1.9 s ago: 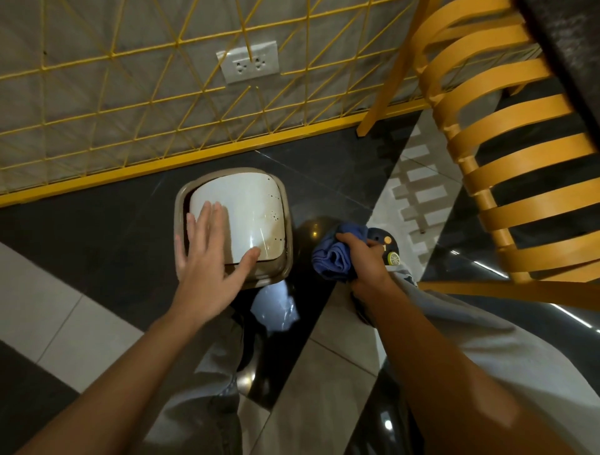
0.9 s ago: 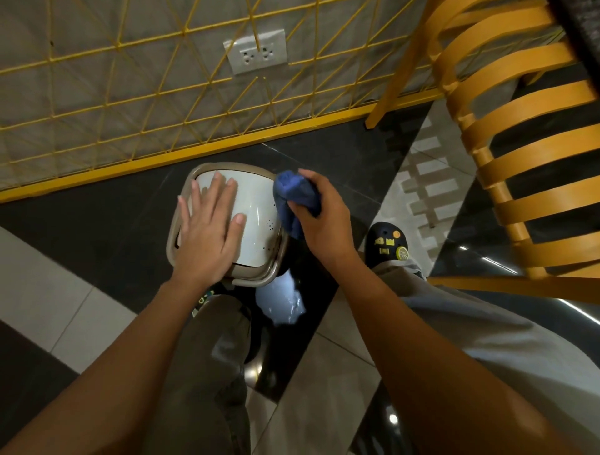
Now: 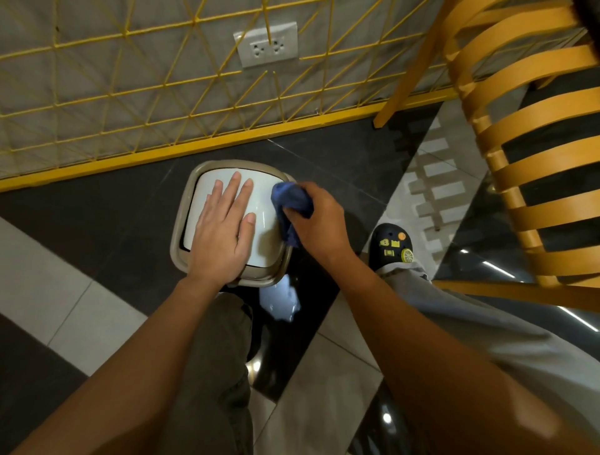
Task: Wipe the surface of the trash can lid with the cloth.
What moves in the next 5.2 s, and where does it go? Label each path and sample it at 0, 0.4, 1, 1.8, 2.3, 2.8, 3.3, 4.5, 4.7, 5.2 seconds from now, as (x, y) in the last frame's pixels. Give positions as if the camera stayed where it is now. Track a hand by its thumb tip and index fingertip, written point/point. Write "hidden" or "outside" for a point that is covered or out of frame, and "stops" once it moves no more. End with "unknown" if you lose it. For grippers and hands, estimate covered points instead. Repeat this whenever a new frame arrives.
small beige trash can with white swing lid: (234, 222) (235, 221) (235, 221) (234, 222) (234, 222) (234, 223) (235, 222) (235, 222) (239, 225) (239, 234)
blue cloth: (291, 208) (294, 211) (299, 229) (292, 197) (282, 245) (291, 245) (287, 267) (280, 283) (306, 265) (316, 209)
left hand: (249, 212)/(247, 179) (251, 212)/(248, 179) (250, 212)/(249, 178) (250, 212)/(248, 180) (249, 211)/(248, 180) (249, 211)/(247, 181) (249, 211)/(247, 179) (250, 211)/(249, 179) (257, 223)/(260, 188) (291, 234)/(254, 175)
right hand: (289, 204)/(292, 186) (294, 205)/(295, 192) (296, 220)/(299, 209) (294, 187)/(294, 173) (276, 246)/(277, 229) (290, 241)/(291, 223) (282, 256)/(287, 245) (277, 270)/(280, 259) (302, 251)/(311, 242) (311, 200)/(319, 184)

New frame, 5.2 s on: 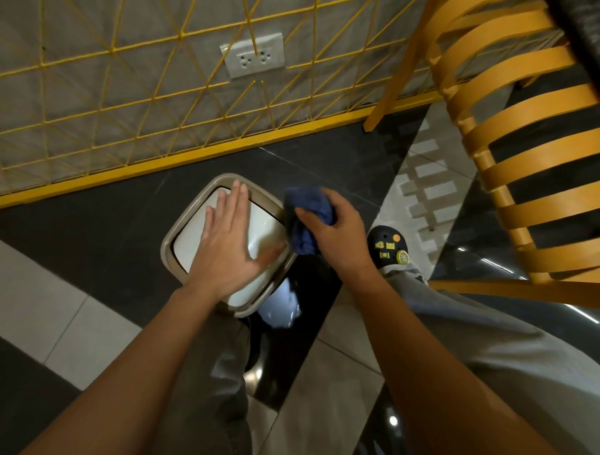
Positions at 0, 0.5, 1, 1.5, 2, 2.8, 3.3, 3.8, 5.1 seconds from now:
blue cloth: (307, 216) (292, 207) (320, 248) (307, 262) (295, 233) (298, 241) (305, 275) (299, 236) (303, 264)
left hand: (283, 243)/(244, 185) (284, 243)/(251, 191) (276, 266)/(268, 208) (291, 264)/(266, 204) (291, 260)/(264, 203) (290, 257)/(264, 202) (290, 258)/(264, 201) (289, 258)/(264, 200) (289, 231)/(264, 195)
right hand: (302, 208)/(309, 191) (287, 195)/(292, 200) (313, 241)/(322, 235) (298, 262)/(306, 251) (286, 230)/(298, 221) (292, 239)/(303, 230) (297, 270)/(308, 260) (289, 230)/(298, 222) (299, 255)/(313, 252)

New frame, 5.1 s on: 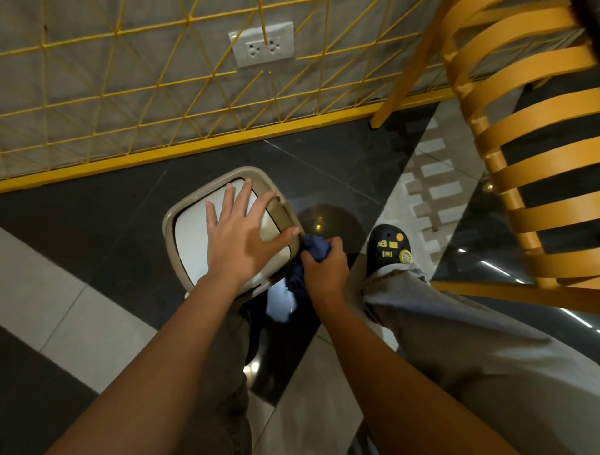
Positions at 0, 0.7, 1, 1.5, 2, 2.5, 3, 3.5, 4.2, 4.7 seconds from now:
small beige trash can with white swing lid: (232, 236) (243, 212) (244, 212) (243, 210) (240, 211) (237, 212) (237, 212) (238, 212) (235, 213) (252, 218)
blue cloth: (307, 261) (341, 237) (326, 230) (314, 216) (295, 244) (306, 213) (299, 233) (287, 272) (321, 223) (321, 272)
left hand: (295, 227)/(270, 189) (277, 152)/(245, 138) (292, 175)/(251, 136) (293, 193)/(280, 153) (289, 191)/(275, 154) (287, 189)/(272, 153) (284, 191)/(271, 154) (285, 190)/(270, 153) (278, 180)/(253, 147) (276, 155)/(231, 141)
right hand: (304, 252)/(318, 249) (338, 226)/(347, 222) (325, 220)/(336, 213) (310, 203)/(320, 199) (291, 237)/(305, 233) (300, 204)/(314, 202) (293, 226)/(308, 222) (283, 264)/(295, 259) (318, 213)/(330, 214) (324, 259)/(332, 259)

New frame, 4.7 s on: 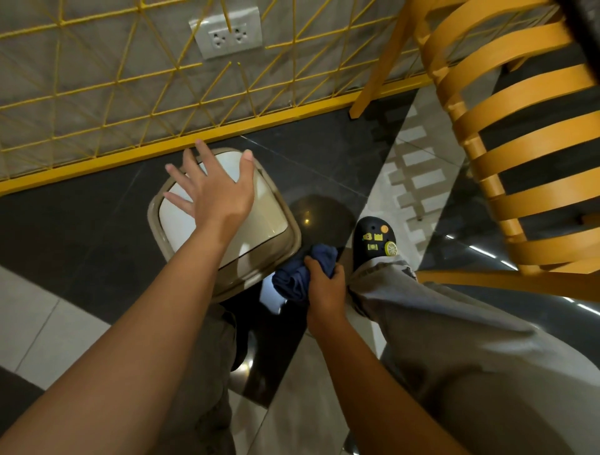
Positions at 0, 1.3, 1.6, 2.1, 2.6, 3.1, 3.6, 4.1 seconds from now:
small beige trash can with white swing lid: (225, 220) (213, 225) stops
blue cloth: (303, 272) (299, 235) (300, 235) (298, 231) (267, 279) (257, 293) (289, 248) (264, 285)
left hand: (245, 151)/(196, 139) (263, 198)/(265, 201) (265, 200)/(267, 167) (269, 201)/(255, 151) (266, 201)/(261, 180) (264, 197)/(261, 187) (258, 197)/(256, 185) (261, 194)/(250, 162)
right hand: (305, 259)/(313, 257) (291, 228)/(306, 218) (294, 227)/(306, 220) (296, 225)/(311, 221) (273, 266)/(287, 266) (256, 281)/(273, 281) (287, 237)/(301, 237) (263, 273)/(279, 270)

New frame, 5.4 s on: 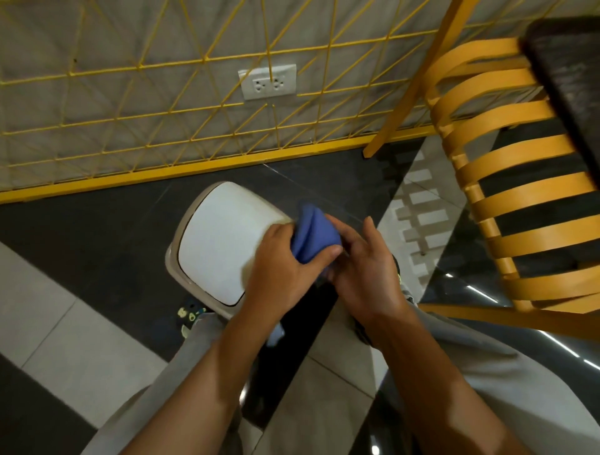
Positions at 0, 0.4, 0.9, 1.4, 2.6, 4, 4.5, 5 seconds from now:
small beige trash can with white swing lid: (232, 249) (232, 249) (232, 249) (232, 249) (233, 246) (238, 246) (263, 216) (260, 216)
blue cloth: (314, 235) (320, 252) (290, 256) (276, 249) (287, 192) (159, 243) (198, 233) (184, 237)
left hand: (337, 243)/(309, 232) (318, 238)/(327, 241) (252, 211)/(286, 227) (260, 226)/(291, 219) (285, 197)/(278, 184) (152, 222)/(175, 233) (185, 211)/(204, 221) (174, 218)/(186, 222)
right hand: (361, 220)/(318, 219) (314, 235)/(316, 224) (310, 233)/(287, 230) (292, 224)/(312, 202) (239, 251)/(286, 215) (286, 246)/(290, 233) (315, 181)/(308, 183) (282, 211)/(304, 168)

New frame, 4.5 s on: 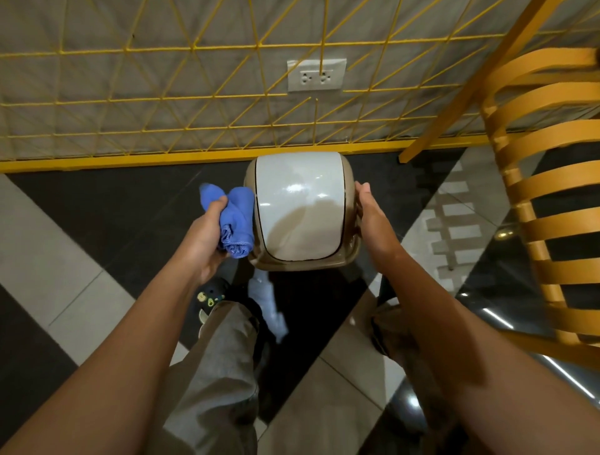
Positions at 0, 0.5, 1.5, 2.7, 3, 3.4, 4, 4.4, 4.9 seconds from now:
blue cloth: (232, 220) (220, 223) (286, 255) (296, 304) (306, 282) (328, 273) (290, 270) (309, 269) (313, 274)
left hand: (224, 197)/(240, 209) (214, 202)/(223, 207) (288, 253)/(273, 261) (283, 298)/(285, 299) (304, 272)/(296, 274) (326, 265)/(317, 269) (287, 267)/(290, 276) (306, 265)/(295, 270) (313, 261)/(307, 267)
right hand: (361, 180)/(348, 181) (323, 207)/(349, 165) (302, 212)/(305, 163) (279, 192)/(291, 150) (281, 192)/(291, 152) stops

